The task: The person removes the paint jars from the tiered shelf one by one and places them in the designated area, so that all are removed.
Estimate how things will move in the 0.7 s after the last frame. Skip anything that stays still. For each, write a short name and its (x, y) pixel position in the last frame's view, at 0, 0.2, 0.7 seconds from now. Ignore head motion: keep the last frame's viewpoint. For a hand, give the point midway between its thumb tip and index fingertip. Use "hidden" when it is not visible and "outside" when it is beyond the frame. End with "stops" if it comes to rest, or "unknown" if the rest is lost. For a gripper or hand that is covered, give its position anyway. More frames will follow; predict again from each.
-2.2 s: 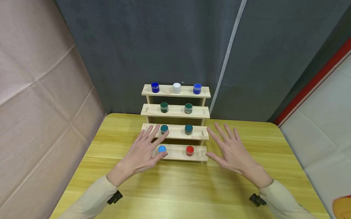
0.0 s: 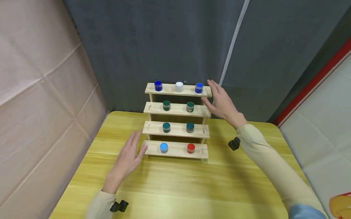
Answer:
left hand: (142, 138) (142, 141) (142, 146)
right hand: (205, 89) (203, 87) (200, 84)

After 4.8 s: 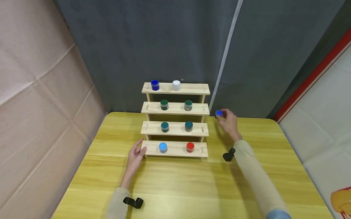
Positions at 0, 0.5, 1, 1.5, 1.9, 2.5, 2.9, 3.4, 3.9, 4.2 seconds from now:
blue paint jar: (219, 114) (216, 120) (215, 123) (216, 125) stops
right hand: (220, 114) (217, 119) (216, 122) (217, 124) (219, 121) (221, 108) (223, 100) (223, 92) (217, 83) (211, 79)

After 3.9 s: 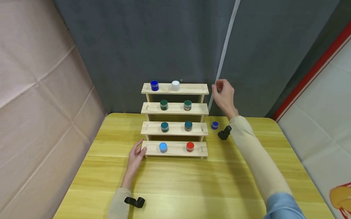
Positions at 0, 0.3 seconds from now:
right hand: (216, 83) (210, 79)

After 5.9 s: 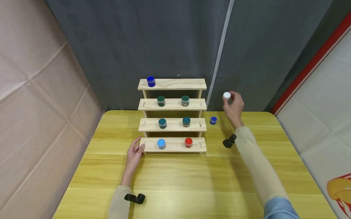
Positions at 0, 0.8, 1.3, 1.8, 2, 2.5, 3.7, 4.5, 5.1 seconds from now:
white paint jar: (227, 97) (227, 107) (226, 112) (224, 117) (224, 118) stops
right hand: (228, 95) (229, 106) (227, 111) (225, 116) (225, 117) (225, 119) (226, 108) (223, 93) (214, 81)

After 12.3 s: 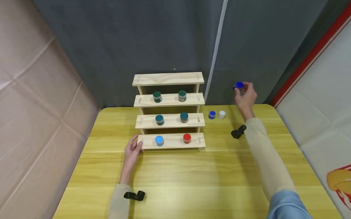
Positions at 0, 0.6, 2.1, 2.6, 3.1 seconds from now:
dark blue paint jar: (238, 86) (237, 100) (231, 114) stops
right hand: (241, 85) (240, 99) (234, 114) (235, 114) (238, 108)

